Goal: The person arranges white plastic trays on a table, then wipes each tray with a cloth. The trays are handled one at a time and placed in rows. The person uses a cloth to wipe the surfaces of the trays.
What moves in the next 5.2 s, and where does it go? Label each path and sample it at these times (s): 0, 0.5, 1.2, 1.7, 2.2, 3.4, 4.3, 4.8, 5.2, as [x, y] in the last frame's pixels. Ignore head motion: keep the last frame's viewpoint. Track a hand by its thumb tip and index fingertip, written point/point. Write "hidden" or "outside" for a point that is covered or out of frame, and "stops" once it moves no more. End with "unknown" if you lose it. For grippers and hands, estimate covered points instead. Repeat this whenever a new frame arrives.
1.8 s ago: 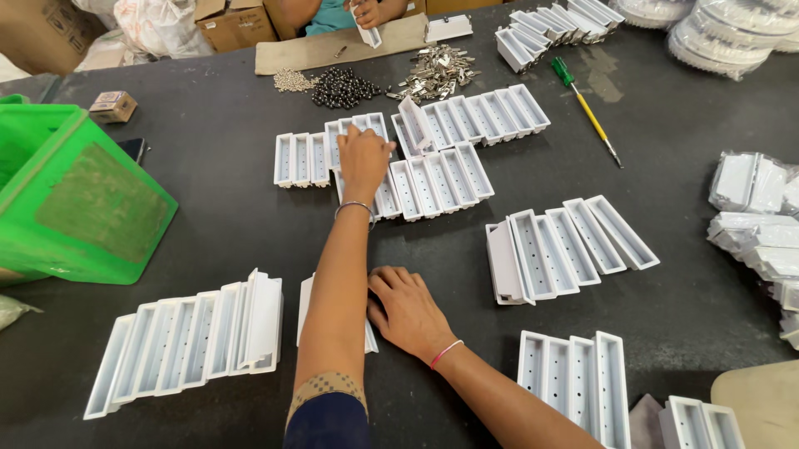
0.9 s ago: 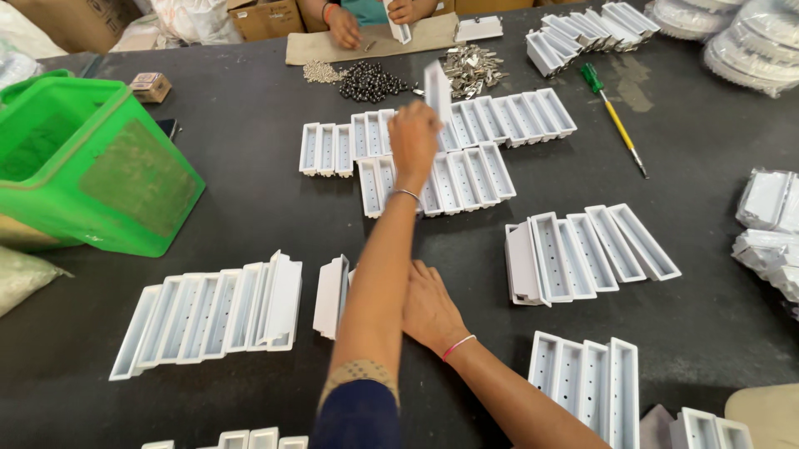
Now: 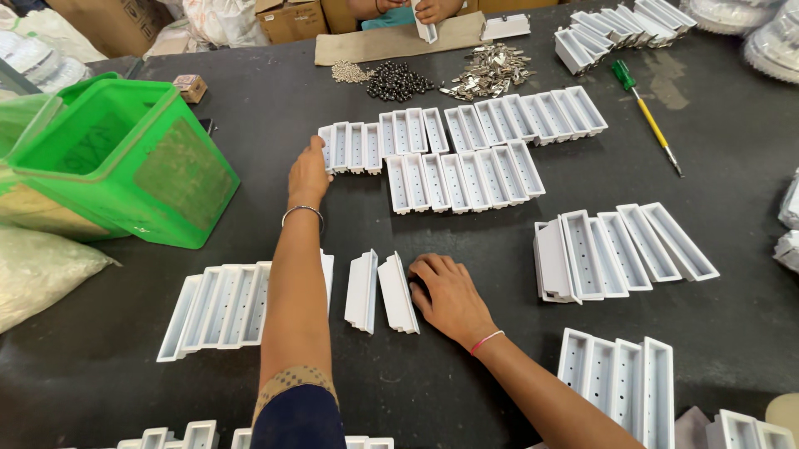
white plastic tray: [326, 146] [321, 131] [308, 111] [318, 112] [321, 114] [316, 119] stops
set of three white plastic trays: [356, 146] [353, 137] [341, 117] [349, 119] stops
set of four white plastic trays: [413, 131] [413, 131] [404, 111] [406, 111] [410, 101] stops
left hand: [326, 177]/[320, 146] [370, 173]/[350, 132] [362, 157]/[347, 116] [371, 155]/[359, 119] [359, 173]/[328, 114] [432, 142]/[417, 117] [504, 140]/[478, 114] [402, 123]/[365, 101] [391, 123]/[352, 106]
right hand: [417, 287]/[414, 272] [412, 285]/[408, 268] [406, 294]/[403, 276] [404, 305]/[401, 286] [413, 300]/[410, 281] [406, 304]/[405, 286] [406, 307]/[409, 281] [413, 287]/[410, 271] [411, 287]/[410, 270]

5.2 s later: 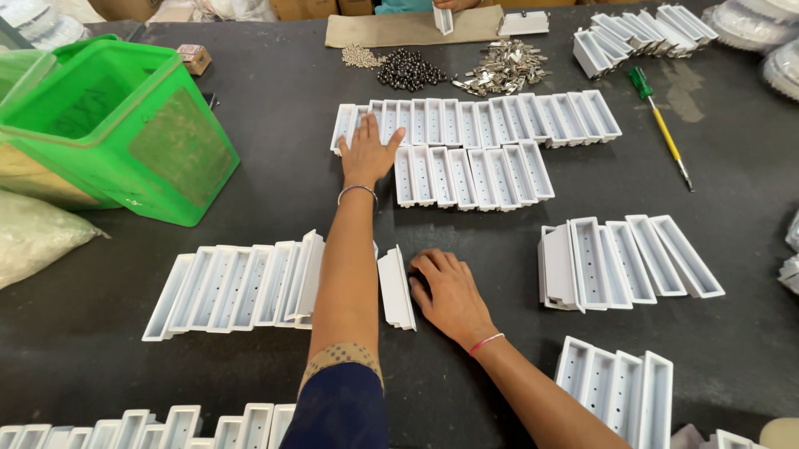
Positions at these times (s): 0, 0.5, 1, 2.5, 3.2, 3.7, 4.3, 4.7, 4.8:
white plastic tray: [342, 127] [342, 127] [342, 127] [343, 117] [347, 109] stops
white plastic tray: [362, 292] [362, 292] [362, 292] [362, 292] [362, 292] [372, 206] [377, 164] [391, 163] [389, 159]
left hand: [403, 132]/[368, 113] [387, 118]/[353, 106] [398, 127]/[367, 113] [363, 157]/[346, 121] [383, 213]/[376, 186] [371, 206]/[364, 189] [366, 166]/[365, 163] [390, 156]/[372, 154] [395, 165]/[365, 158]
right hand: [416, 284]/[416, 269] [418, 286]/[416, 270] [418, 289]/[417, 275] [416, 286]/[414, 271] [417, 278]/[415, 264] [419, 260]/[423, 246] [421, 261]/[425, 244] stops

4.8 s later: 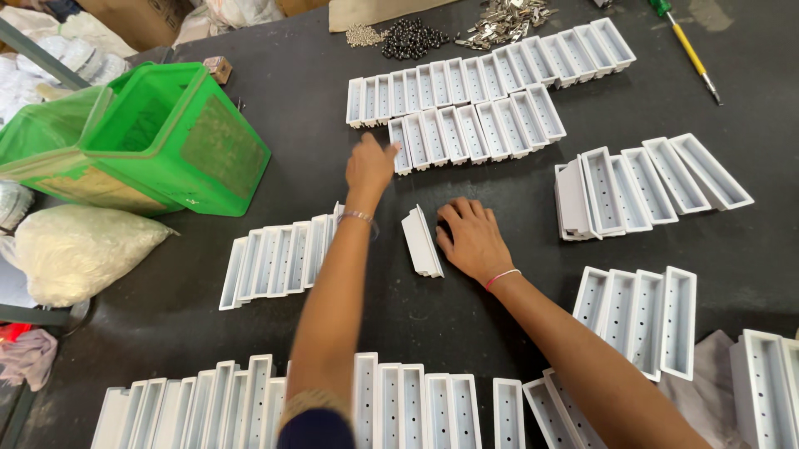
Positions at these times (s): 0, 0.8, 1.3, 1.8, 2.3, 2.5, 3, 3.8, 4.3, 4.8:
white plastic tray: [422, 242] [370, 146] [380, 143] stops
white plastic tray: [337, 218] hidden hidden [337, 231] [351, 140] [360, 136] [361, 143] stops
white plastic tray: hidden hidden hidden hidden hidden hidden [329, 242] [343, 182] [340, 145] [338, 140]
left hand: [402, 146]/[374, 145] [370, 144]/[358, 138] [383, 145]/[372, 136] [354, 227]/[333, 220] [351, 143]/[350, 140] [364, 136]/[360, 137] [346, 205]/[336, 198] [331, 174]/[334, 175] [344, 140]/[340, 143] [341, 136]/[341, 133]

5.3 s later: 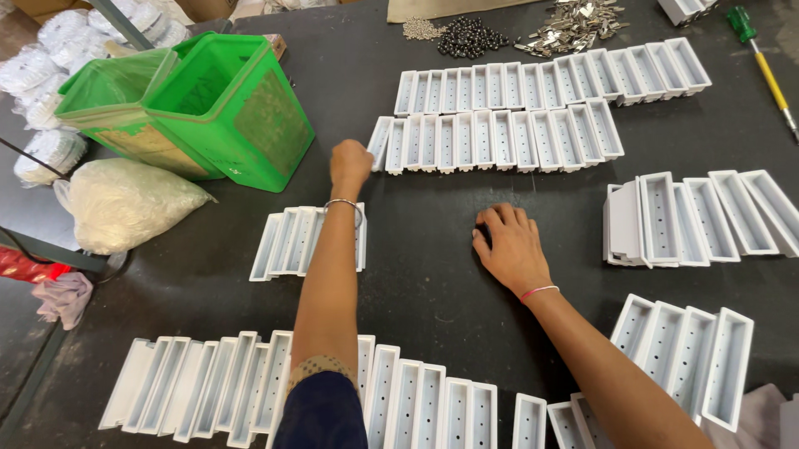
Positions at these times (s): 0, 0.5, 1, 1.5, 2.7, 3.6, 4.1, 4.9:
white plastic tray: [659, 218] [659, 218] [659, 218] [659, 218] [659, 218] [666, 129] [625, 128] [634, 130]
left hand: [366, 154]/[365, 157] [377, 152]/[370, 134] [384, 170]/[384, 150] [390, 175]/[383, 153] [443, 287]/[445, 220] [442, 296]/[448, 224] [445, 299]/[448, 226] [448, 292]/[453, 222]
right hand: [476, 234]/[481, 223] [476, 235]/[481, 224] [477, 233]/[481, 223] [477, 235]/[482, 224] [516, 235]/[519, 219] [670, 141]/[673, 131] [626, 121]/[638, 116] [587, 162]/[592, 154]

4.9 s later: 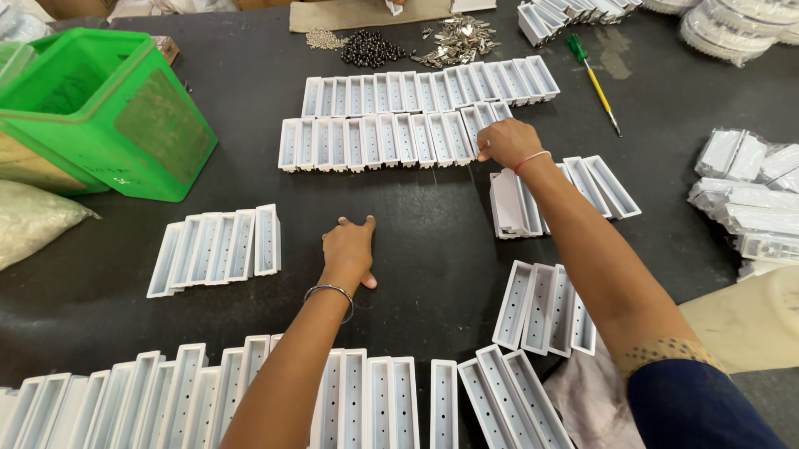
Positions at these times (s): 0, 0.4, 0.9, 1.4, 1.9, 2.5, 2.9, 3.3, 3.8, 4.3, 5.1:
left hand: [368, 284]/[368, 216] [366, 278]/[368, 217] [366, 261]/[370, 215] [365, 260]/[371, 214] [362, 252]/[369, 212] [366, 279]/[368, 216] [369, 286]/[367, 217] [370, 287]/[369, 217] [368, 277]/[370, 217] [366, 249]/[373, 211] [365, 251]/[371, 211]
right hand: [480, 157]/[483, 150] [461, 169]/[467, 157] [443, 174]/[444, 161] [427, 171]/[433, 159] [409, 174]/[410, 167] [514, 137]/[511, 123] [521, 138]/[515, 125] [499, 155]/[497, 148] [506, 158]/[509, 150] [500, 159]/[503, 144] [519, 140]/[522, 132]

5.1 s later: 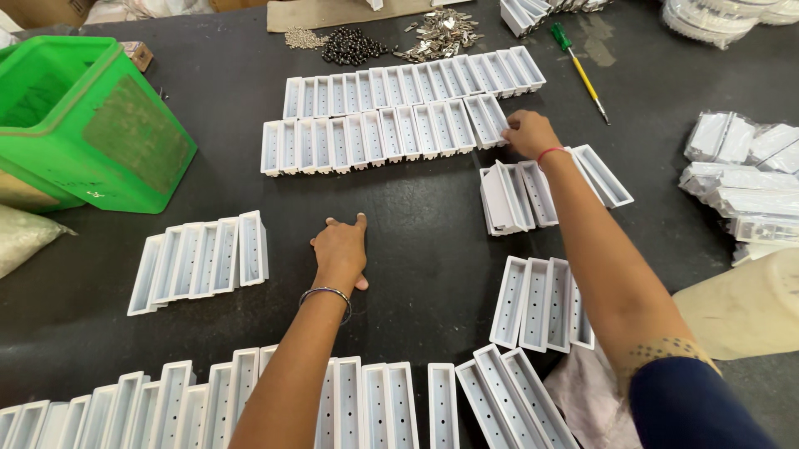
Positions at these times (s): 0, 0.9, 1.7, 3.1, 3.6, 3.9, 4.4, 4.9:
pair of white plastic trays: [597, 176] [597, 176] [597, 176] [597, 176] [590, 172] [588, 176] [589, 178] [578, 144]
right hand: [504, 131]/[507, 122] [514, 130]/[511, 122] [517, 199]/[518, 193] [582, 134]/[572, 119] [613, 181]/[609, 166] [605, 189]/[609, 179] [599, 178]/[622, 175] [581, 162]/[595, 153]

